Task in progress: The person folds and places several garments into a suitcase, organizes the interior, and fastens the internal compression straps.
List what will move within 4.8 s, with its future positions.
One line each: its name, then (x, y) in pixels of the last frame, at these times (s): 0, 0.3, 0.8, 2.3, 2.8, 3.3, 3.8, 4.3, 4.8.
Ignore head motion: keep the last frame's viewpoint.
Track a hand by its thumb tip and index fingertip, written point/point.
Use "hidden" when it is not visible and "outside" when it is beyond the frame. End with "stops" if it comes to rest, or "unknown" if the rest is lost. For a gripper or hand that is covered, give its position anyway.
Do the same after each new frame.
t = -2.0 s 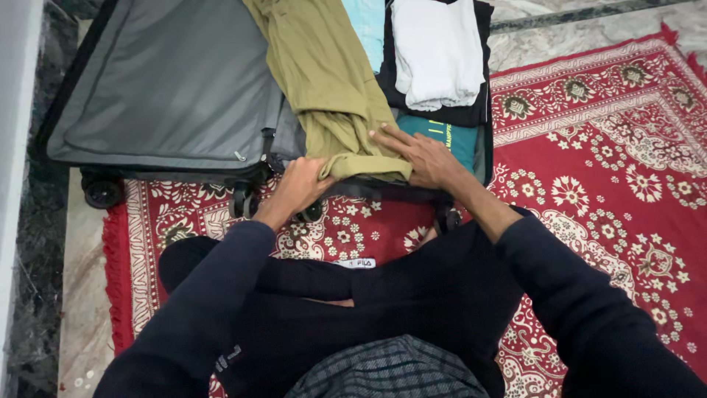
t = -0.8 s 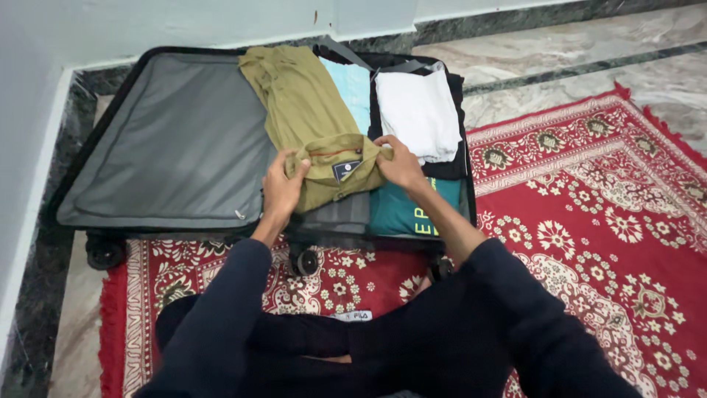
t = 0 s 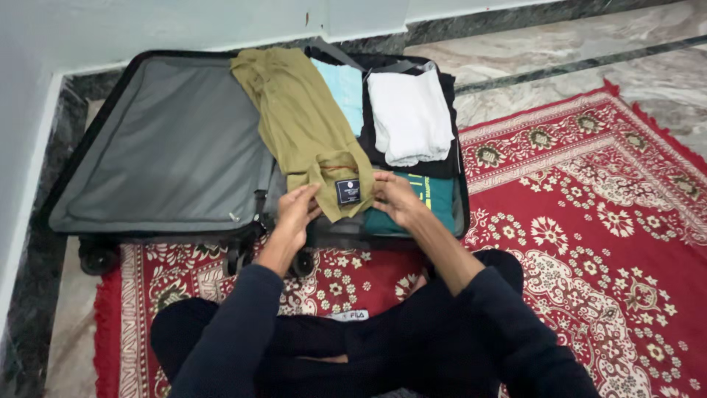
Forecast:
left hand: (315, 188)/(319, 187) (316, 199)/(315, 191) (318, 200)/(323, 196) (324, 202)/(328, 198) (323, 203)/(327, 198) (324, 203)/(328, 199) (323, 205)/(324, 194) (316, 186)/(313, 179) (307, 178)/(309, 173)
right hand: (371, 187)/(372, 180) (368, 194)/(363, 183) (369, 192)/(360, 187) (367, 190)/(358, 190) (367, 190)/(360, 192) (370, 193)/(361, 192) (368, 192)/(360, 191) (374, 178)/(366, 182) (380, 163)/(370, 159)

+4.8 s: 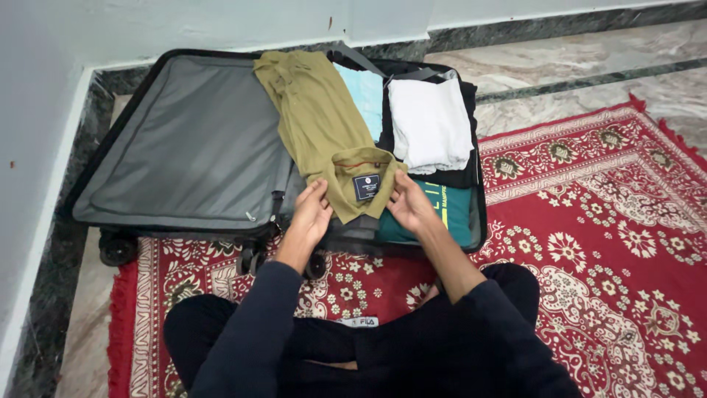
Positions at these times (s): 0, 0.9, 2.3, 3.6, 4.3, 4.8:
olive green button-up shirt: (326, 130) (327, 133) (337, 147) (347, 153) (340, 156) (344, 157)
left hand: (324, 183)/(325, 178) (353, 169)/(350, 158) (351, 246)/(361, 208) (370, 218)/(372, 202) (353, 195)/(349, 199) (356, 198)/(360, 201)
right hand: (396, 172)/(387, 167) (382, 170)/(381, 162) (405, 234)/(388, 200) (361, 203)/(353, 183) (380, 192)/(380, 194) (390, 181)/(401, 190)

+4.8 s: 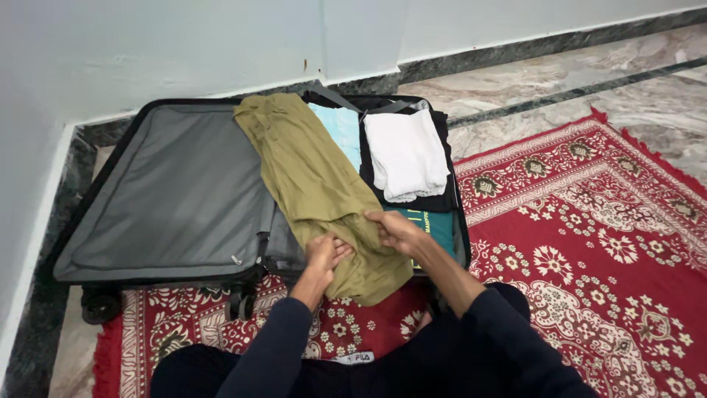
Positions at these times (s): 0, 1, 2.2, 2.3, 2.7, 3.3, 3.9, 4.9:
olive green button-up shirt: (320, 193) (324, 196) (310, 188) (309, 189) (317, 181) (308, 164) (319, 180) (329, 196)
left hand: (337, 232)/(341, 234) (299, 220)/(308, 223) (296, 195)/(281, 168) (303, 184)/(295, 157) (256, 140)/(260, 153) (233, 83)/(237, 81) (262, 131)/(272, 113) (257, 140)/(265, 147)
right hand: (366, 214)/(378, 222) (344, 192)/(345, 195) (320, 196)/(314, 168) (310, 183)/(305, 158) (293, 104)/(308, 88) (269, 72)/(272, 75) (325, 108)/(323, 108) (301, 104)/(308, 108)

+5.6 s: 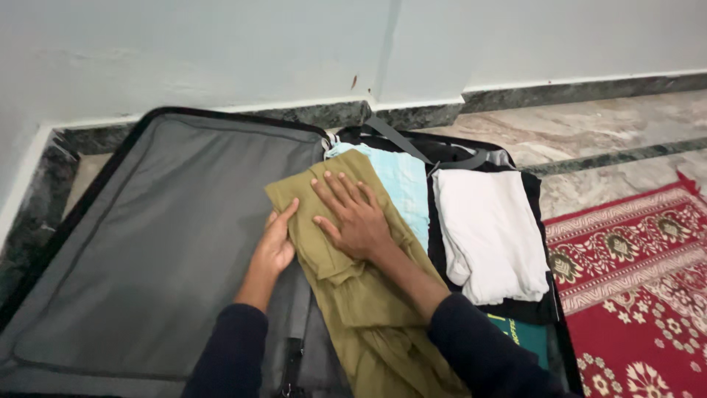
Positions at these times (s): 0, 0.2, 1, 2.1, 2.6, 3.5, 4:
olive green button-up shirt: (365, 282) (365, 281) (377, 294) (377, 345) (372, 331) (371, 322) (369, 318)
left hand: (295, 200)/(302, 196) (303, 203)/(308, 196) (326, 213)/(339, 199) (366, 282)/(362, 246) (373, 287)/(355, 250) (369, 282)/(351, 247) (369, 281)/(350, 245)
right hand: (315, 220)/(314, 179) (328, 206)/(327, 168) (405, 197)/(375, 207) (370, 283)/(369, 238) (366, 286)/(366, 250) (358, 282)/(360, 246) (362, 286)/(360, 250)

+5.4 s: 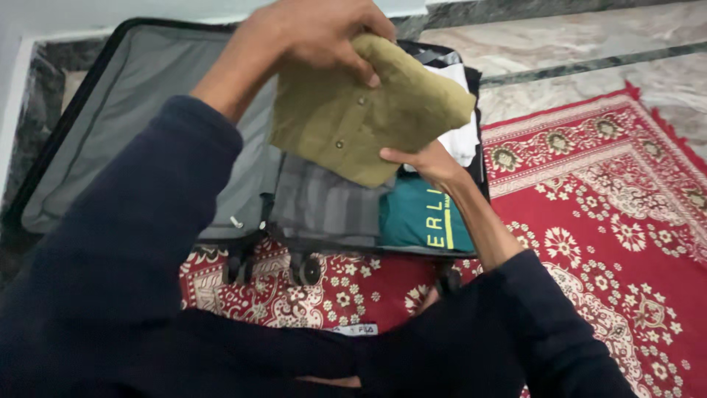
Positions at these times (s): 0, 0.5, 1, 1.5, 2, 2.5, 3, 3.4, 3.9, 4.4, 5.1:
olive green button-up shirt: (365, 111) (396, 116) (449, 104) (424, 195) (419, 195) (417, 201) (421, 197) (420, 207) (419, 200) stops
grey compression strap with buckle: (425, 56) (425, 56) (425, 56) (425, 56) (425, 56) (425, 56) (425, 56) (425, 56) outside outside (426, 53)
left hand: (372, 90)/(380, 58) (421, 80)/(431, 53) (402, 84)/(383, 52) (396, 195)/(376, 181) (383, 188)/(365, 173) (417, 246)/(428, 191) (420, 226)/(424, 165) (418, 181)/(407, 143) (396, 61)/(395, 43) (421, 20)/(405, 48) (399, 71)/(391, 77)
right hand: (383, 157)/(387, 125) (413, 165)/(413, 130) (484, 167)/(492, 126) (433, 195)/(441, 167) (420, 204)/(430, 168) (428, 238)/(423, 196) (429, 242)/(417, 193) (413, 190)/(419, 151) (402, 103)/(411, 79) (401, 103)/(411, 80) (411, 78)/(408, 77)

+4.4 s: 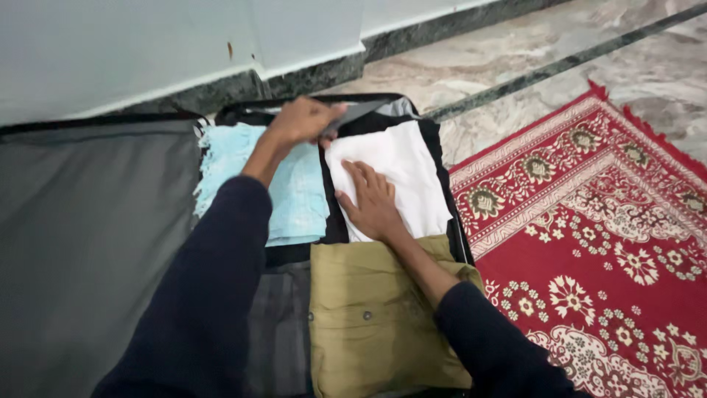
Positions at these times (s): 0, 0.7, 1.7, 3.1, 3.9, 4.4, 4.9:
grey compression strap with buckle: (329, 128) (336, 183) (331, 224) (310, 112) hidden hidden hidden
left hand: (341, 98)/(331, 129) (325, 169)/(320, 172) outside outside outside/(315, 376) outside/(290, 394) (312, 388)/(311, 389)
right hand: (340, 195)/(347, 164) (344, 168)/(340, 168) (332, 211)/(330, 206) (341, 262)/(335, 237) (352, 318)/(344, 312) outside/(305, 386) outside

